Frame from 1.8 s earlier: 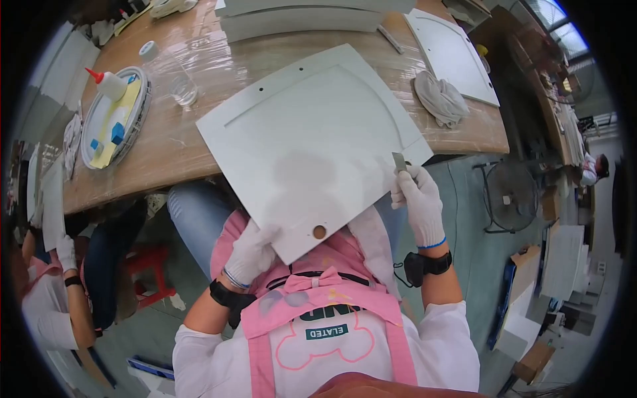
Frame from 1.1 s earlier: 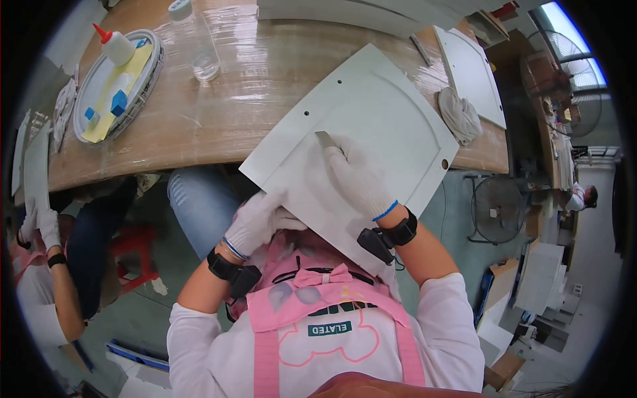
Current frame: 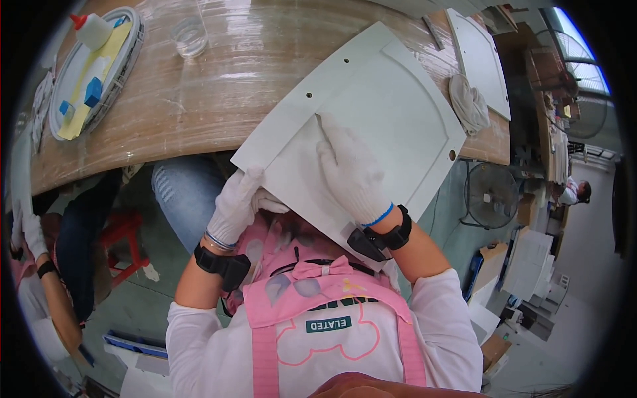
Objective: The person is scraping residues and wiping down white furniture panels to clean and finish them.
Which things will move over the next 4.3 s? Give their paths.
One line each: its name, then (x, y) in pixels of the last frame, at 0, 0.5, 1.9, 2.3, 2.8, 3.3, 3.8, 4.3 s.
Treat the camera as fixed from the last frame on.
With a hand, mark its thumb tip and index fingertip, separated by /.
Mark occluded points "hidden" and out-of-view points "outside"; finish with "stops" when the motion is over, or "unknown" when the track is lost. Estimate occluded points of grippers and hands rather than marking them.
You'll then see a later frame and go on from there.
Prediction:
metal scraper blade: (320, 124) (318, 130) (307, 133) (306, 136) (312, 131) (311, 131) (301, 140) (309, 136)
right hand: (325, 147)/(327, 116) (327, 153)/(322, 119) (327, 159)/(314, 130) (327, 157)/(311, 129) (329, 152)/(314, 124) (329, 152)/(313, 122) (327, 164)/(308, 133) (327, 159)/(312, 129)

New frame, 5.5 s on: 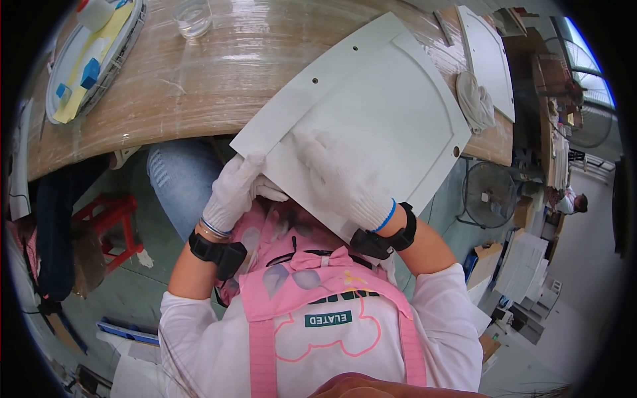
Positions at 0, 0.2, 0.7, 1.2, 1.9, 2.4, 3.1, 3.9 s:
metal scraper blade: (295, 137) (311, 122) (322, 135) (309, 145) (336, 127) (401, 77) (389, 47) (384, 46)
left hand: (255, 148)/(276, 149) (255, 146)/(277, 147) (255, 156)/(276, 152) (256, 174)/(276, 157) (251, 157)/(271, 152) (241, 151)/(264, 145) (246, 152)/(259, 145) (253, 153)/(265, 151)
right hand: (315, 159)/(299, 133) (327, 149)/(314, 115) (345, 151)/(328, 131) (334, 170)/(314, 138) (351, 142)/(338, 120) (409, 91)/(405, 80) (392, 60)/(391, 54) (392, 58)/(386, 48)

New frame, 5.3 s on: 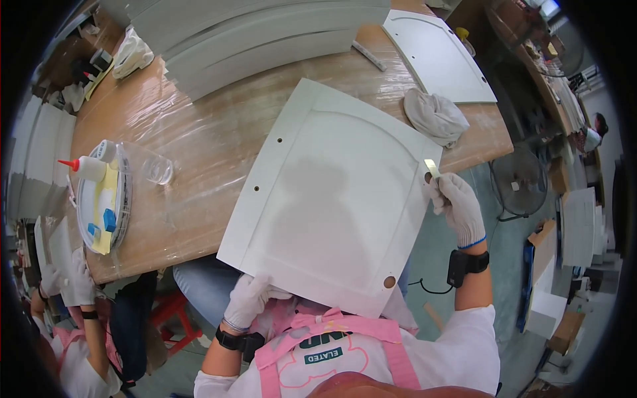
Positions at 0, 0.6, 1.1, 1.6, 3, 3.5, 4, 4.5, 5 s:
white cabinet door panel: (328, 196) (308, 193) (296, 188) (291, 184) stops
metal scraper blade: (432, 168) (381, 227) (365, 238) (380, 81) (369, 90) stops
off-white wiping rag: (436, 117) (436, 117) (436, 117) (436, 117) (362, 149) (360, 152) (362, 150) (395, 151) (396, 149)
clear plastic bottle with white cap: (139, 162) (139, 162) (139, 162) (139, 162) (159, 201) (152, 188) (163, 163) (235, 121) (294, 102)
left hand: (262, 271)/(276, 264) (257, 269)/(256, 249) (234, 276)/(226, 246) (209, 254)/(206, 237) (160, 213)/(149, 180) (142, 193)/(142, 166) (156, 164)/(161, 136) (216, 136)/(222, 101) (276, 110)/(286, 79)
right hand: (438, 179)/(433, 185) (390, 231)/(388, 237) (379, 234)/(367, 242) (388, 86)/(391, 85) (370, 149)/(357, 136) (369, 153)/(360, 141) (375, 151)/(361, 138) (401, 134)/(391, 118) (406, 137)/(396, 117)

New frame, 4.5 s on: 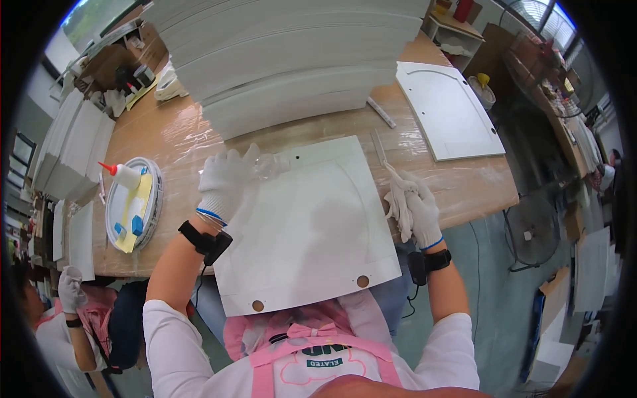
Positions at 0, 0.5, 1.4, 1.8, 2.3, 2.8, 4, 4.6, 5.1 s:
off-white wiping rag: (399, 205) (405, 202) (406, 198) (398, 200) (360, 160) (354, 153) (374, 139) (357, 144) (361, 150)
clear plastic bottle with white cap: (259, 167) (309, 157) (202, 160) (162, 179) (166, 174) stops
left hand: (243, 176)/(250, 146) (295, 161)/(306, 134) (218, 168)/(200, 146) (175, 180)/(153, 172) (245, 279)/(221, 245) (237, 258)/(216, 226) stops
right hand: (404, 191)/(397, 175) (409, 193)/(402, 174) (409, 190)/(403, 172) (402, 182)/(396, 165) (360, 145)/(365, 140) (349, 153)/(355, 149) (378, 132)/(385, 130) (366, 140)/(366, 140) (368, 146)/(369, 145)

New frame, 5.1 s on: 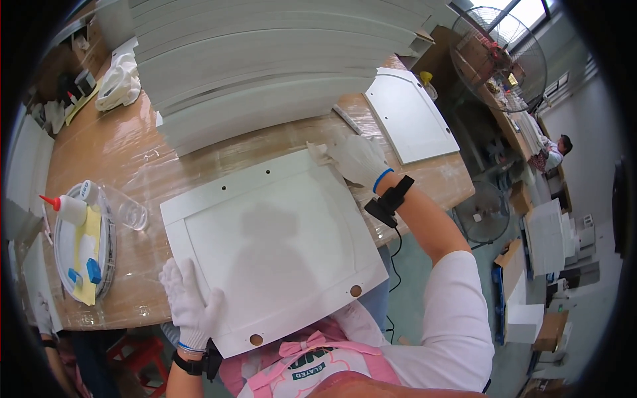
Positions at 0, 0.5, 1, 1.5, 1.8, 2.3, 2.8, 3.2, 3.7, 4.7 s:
white cabinet door panel: (272, 249) (274, 249) (274, 250) (289, 250) (296, 248) (308, 245) (310, 244) (310, 243) (309, 243) (304, 251)
off-white wiping rag: (333, 159) (329, 153) (317, 146) (302, 163) (245, 198) (226, 197) (193, 223) (193, 226) (189, 228) (204, 216)
left hand: (212, 293)/(184, 260) (213, 292)/(183, 260) (214, 294)/(184, 261) (233, 297)/(194, 263) unknown
right hand: (336, 154)/(336, 152) (326, 141)/(331, 136) (317, 146)/(324, 142) (298, 150)/(306, 143) (229, 186)/(238, 179) (215, 187)/(227, 180) (193, 226)/(201, 218) (193, 231)/(201, 222) (187, 227)/(196, 214) (209, 213)/(214, 201)

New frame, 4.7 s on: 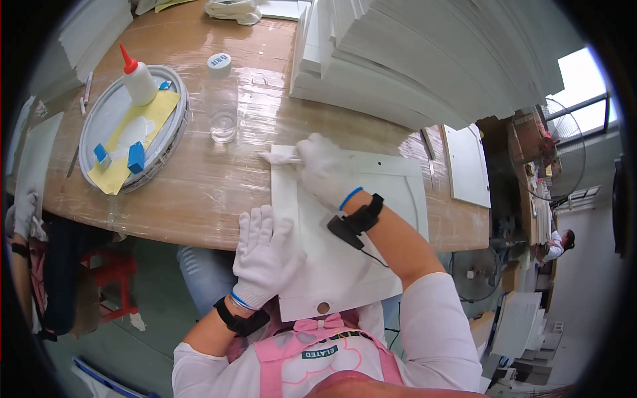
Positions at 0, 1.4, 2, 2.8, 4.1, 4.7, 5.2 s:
off-white wiping rag: (292, 160) (388, 175) (409, 168) (314, 167) (323, 218) (306, 313) (342, 271)
left hand: (297, 255)/(284, 219) (282, 254)/(276, 220) (277, 253)/(274, 219) (292, 250)/(281, 218) (259, 290)/(246, 263) (283, 305)/(288, 288) (279, 297)/(279, 287)
right hand: (300, 160)/(309, 153) (391, 169)/(393, 168) (408, 159)/(412, 162) (313, 169)/(324, 162) (322, 210)/(326, 197) (315, 304)/(311, 300) (353, 271)/(344, 260)

